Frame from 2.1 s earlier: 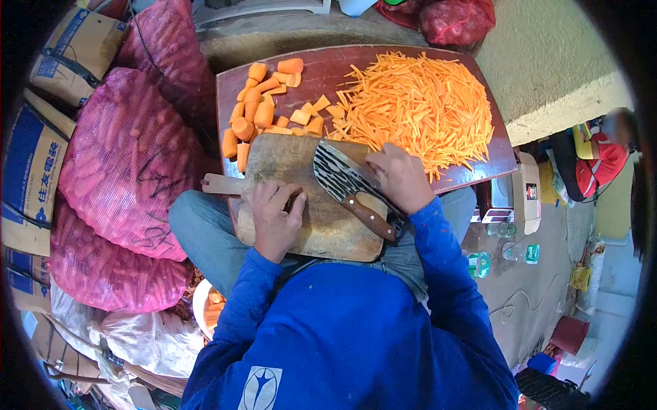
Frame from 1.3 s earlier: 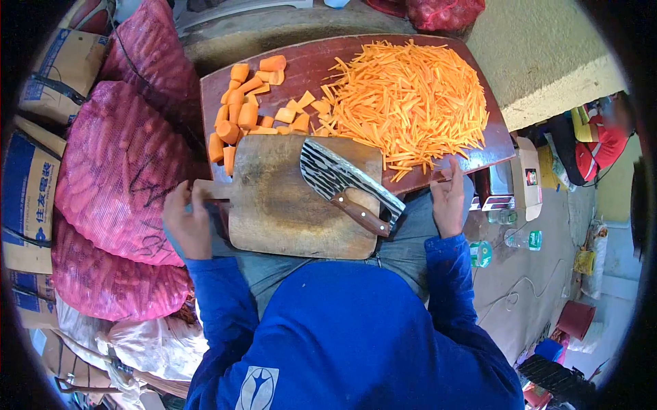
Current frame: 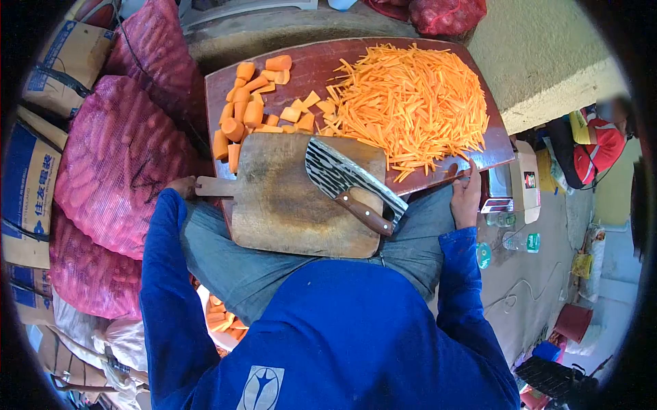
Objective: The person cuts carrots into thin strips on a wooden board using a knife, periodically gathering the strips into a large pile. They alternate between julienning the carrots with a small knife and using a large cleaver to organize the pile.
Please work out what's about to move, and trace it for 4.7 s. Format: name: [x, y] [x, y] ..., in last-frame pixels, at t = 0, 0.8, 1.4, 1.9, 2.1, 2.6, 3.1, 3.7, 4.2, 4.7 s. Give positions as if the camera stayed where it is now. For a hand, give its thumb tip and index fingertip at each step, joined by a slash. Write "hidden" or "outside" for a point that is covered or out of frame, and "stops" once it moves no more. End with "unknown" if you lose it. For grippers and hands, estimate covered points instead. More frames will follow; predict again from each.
thick tapered carrot chunk: [278, 64] [278, 64] [278, 64] [278, 64] [278, 64] [278, 64] [283, 62] [286, 85] hidden hidden
left hand: [200, 197]/[200, 188] [193, 169]/[197, 178] [187, 194]/[187, 193] [188, 160]/[183, 159] [225, 138]/[219, 131] [279, 83]/[275, 69] [287, 73]/[274, 54] [286, 96]/[280, 80] [313, 106]/[313, 88] [299, 103]/[302, 97]
right hand: [458, 182]/[470, 159] [427, 226]/[426, 214] [422, 226]/[423, 214] [404, 221]/[406, 200] [362, 236]/[357, 202] [355, 224]/[353, 193] stops

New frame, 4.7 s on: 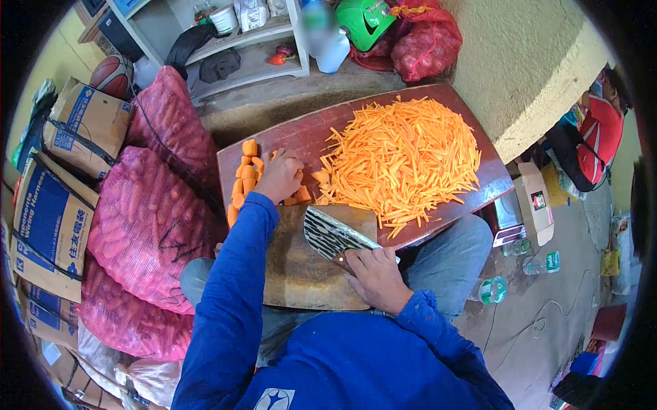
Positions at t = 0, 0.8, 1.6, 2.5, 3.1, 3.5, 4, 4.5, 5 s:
cleaver with wooden handle: [342, 239] [341, 238] [342, 239] [338, 264] [334, 258] [331, 259] stops
flat carrot slices: hidden hidden [279, 196] [304, 229] [322, 251] stops
left hand: [297, 175]/[299, 170] [283, 171]/[284, 157] [289, 200]/[280, 177] [318, 275]/[321, 257] [319, 271]/[322, 253] [314, 273]/[319, 254] [312, 275]/[318, 257] stops
right hand: [349, 278]/[348, 257] [349, 279]/[348, 256] [350, 279]/[347, 255] [350, 300]/[349, 271] [341, 286]/[338, 258] [337, 287]/[336, 263] [338, 285]/[336, 261] [332, 286]/[331, 261] [331, 286]/[330, 264]

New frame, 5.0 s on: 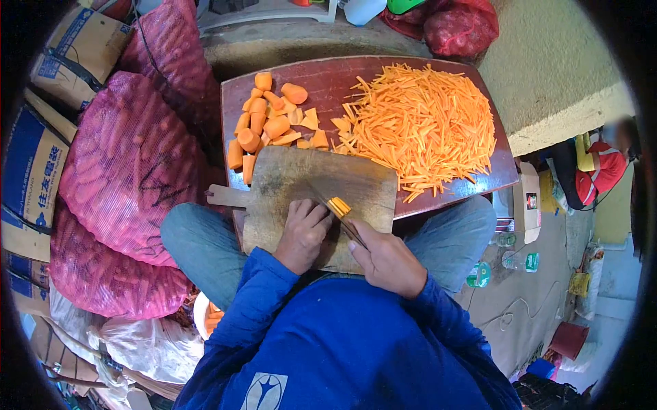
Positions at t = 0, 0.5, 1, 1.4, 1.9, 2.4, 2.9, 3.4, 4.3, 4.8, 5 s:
cleaver with wooden handle: [339, 216] [340, 220] [341, 215] [337, 218] [360, 219] [359, 225] [363, 221] [350, 226] [374, 188] [395, 161] [401, 163]
left hand: [325, 232]/[333, 214] [324, 230]/[329, 213] [323, 230]/[327, 214] [324, 229]/[326, 215] [325, 216]/[325, 210] [330, 225]/[337, 209] [333, 221]/[333, 210] [325, 226]/[331, 212] [305, 205]/[306, 201] [317, 204]/[317, 198] [322, 191]/[320, 183]
right hand: [351, 247]/[351, 221] [360, 254]/[356, 230] [355, 249]/[354, 225] [348, 246]/[347, 221] [378, 254]/[375, 232] [379, 258]/[374, 237] [381, 251]/[377, 233] [370, 256]/[367, 237] [393, 214]/[389, 196] [421, 174]/[403, 165] [429, 174]/[406, 167]

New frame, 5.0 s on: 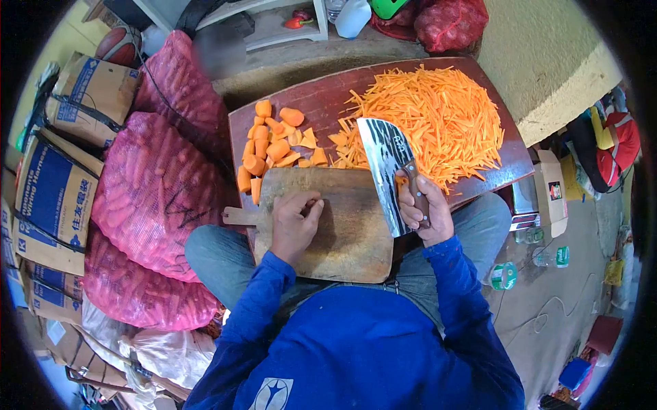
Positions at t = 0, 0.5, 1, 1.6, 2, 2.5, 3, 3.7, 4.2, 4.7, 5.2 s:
cleaver with wooden handle: [391, 170] [395, 173] [379, 184] [350, 227] [340, 219] [336, 226] [332, 230] [329, 232] [341, 236] [366, 205] [366, 206]
small carrot slice: hidden hidden [337, 197] [333, 211] [330, 209] [331, 215] [331, 220] [334, 219] [334, 219] hidden hidden
left hand: [320, 205]/[317, 198] [329, 145]/[328, 133] [327, 204]/[328, 201] [330, 233]/[335, 217] [327, 236]/[330, 216] [324, 236]/[326, 217] [323, 239]/[324, 222] [316, 229]/[313, 221] [289, 205]/[288, 200] [289, 183]/[284, 171] [300, 145]/[312, 129]
right hand: [420, 177]/[398, 173] [422, 183]/[402, 176] [407, 192]/[387, 185] [369, 255]/[365, 237] [358, 244]/[356, 225] [352, 251]/[351, 232] [346, 254]/[348, 237] [351, 265]/[349, 243] [362, 261]/[362, 246] [381, 229]/[380, 214] [378, 232]/[377, 218]

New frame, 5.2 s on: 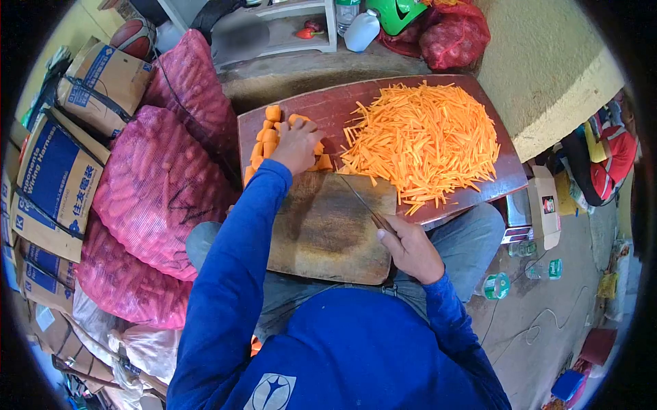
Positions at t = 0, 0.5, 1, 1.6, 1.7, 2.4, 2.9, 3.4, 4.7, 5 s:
cleaver with wooden handle: [370, 208] [371, 207] [367, 211] [356, 227] [354, 227] [361, 225] [349, 223] [346, 217] [341, 218] [339, 214]
wedge-shaped carrot slices: [318, 148] [323, 148] [319, 210] [341, 217] stops
left hand: [307, 150]/[319, 136] [318, 159]/[324, 148] [302, 217]/[316, 200] [327, 229]/[336, 216] [327, 227]/[336, 214] [329, 228]/[337, 215] [332, 231]/[337, 216] stops
right hand: [380, 233]/[379, 221] [382, 232]/[381, 220] [377, 234]/[376, 222] [371, 248]/[369, 239] [368, 250]/[366, 240] [377, 249]/[373, 237] [361, 247]/[358, 227] [361, 242]/[357, 221] [358, 239]/[354, 224] [357, 238]/[354, 222]

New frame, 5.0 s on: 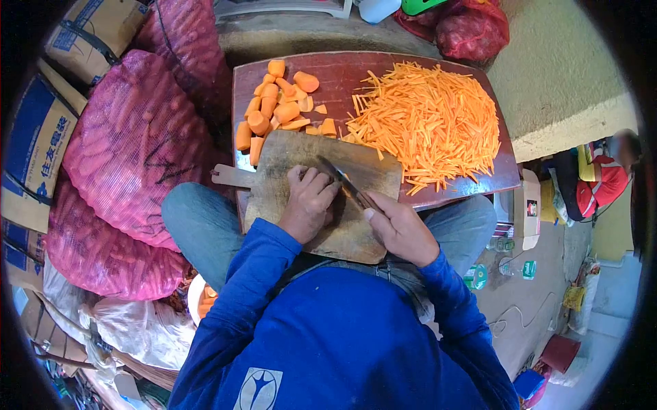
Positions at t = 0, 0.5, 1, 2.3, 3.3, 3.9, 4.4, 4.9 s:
cleaver with wooden handle: [348, 186] [348, 185] [348, 184] [379, 176] [365, 210] [371, 218] [352, 204] [356, 210]
wedge-shaped carrot slices: [346, 188] [341, 188] [340, 185] [312, 186] [333, 202] [340, 194] stops
left hand: [326, 204]/[337, 186] [326, 200]/[332, 185] [331, 193]/[331, 186] [305, 199]/[311, 179] [318, 210]/[332, 202] [327, 215]/[339, 199] stops
right hand: [367, 214]/[362, 196] [367, 215]/[361, 195] [367, 210]/[361, 193] [390, 204]/[388, 190] [381, 236]/[372, 220] [386, 245]/[380, 228] [370, 231]/[366, 213] [373, 237]/[369, 222]

